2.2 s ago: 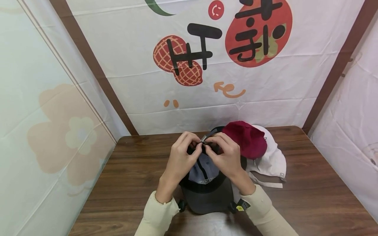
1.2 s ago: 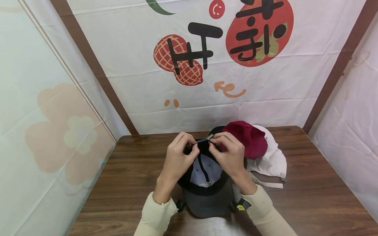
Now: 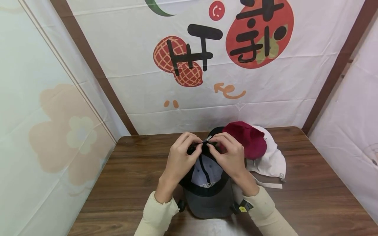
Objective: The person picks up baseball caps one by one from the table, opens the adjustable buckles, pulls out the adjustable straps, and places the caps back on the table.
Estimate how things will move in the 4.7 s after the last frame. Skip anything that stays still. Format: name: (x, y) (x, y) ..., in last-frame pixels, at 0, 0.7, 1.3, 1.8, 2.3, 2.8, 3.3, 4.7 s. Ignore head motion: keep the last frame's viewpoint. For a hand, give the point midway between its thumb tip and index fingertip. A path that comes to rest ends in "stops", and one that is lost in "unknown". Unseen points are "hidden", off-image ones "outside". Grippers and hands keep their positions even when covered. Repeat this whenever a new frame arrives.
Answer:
left hand: (193, 143) (190, 145) (183, 144) (186, 145) (196, 155) (196, 153) (193, 145) (188, 141)
right hand: (202, 143) (202, 145) (211, 140) (211, 138) (211, 138) (210, 138) (209, 140) (204, 147)

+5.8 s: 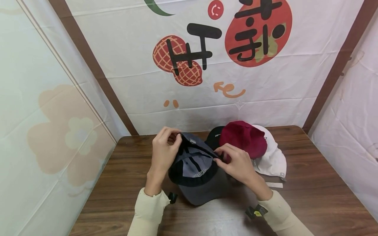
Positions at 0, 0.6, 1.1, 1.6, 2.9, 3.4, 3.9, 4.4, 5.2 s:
blue-gray baseball cap: (196, 167) (191, 166) (190, 163) (188, 152) (183, 137) (185, 135) (189, 137) (193, 143) (192, 148)
left hand: (173, 134) (169, 133) (169, 132) (166, 130) (171, 132) (175, 134) (183, 139) (190, 147) (196, 162)
right hand: (207, 156) (207, 163) (204, 161) (201, 153) (196, 136) (197, 133) (202, 131) (203, 133) (197, 140)

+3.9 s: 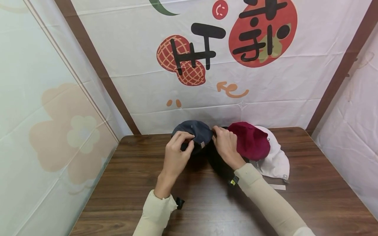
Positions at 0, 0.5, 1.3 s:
blue-gray baseball cap: (192, 136) (196, 143) (195, 147)
left hand: (186, 138) (193, 147) (199, 162)
right hand: (205, 131) (206, 133) (199, 140)

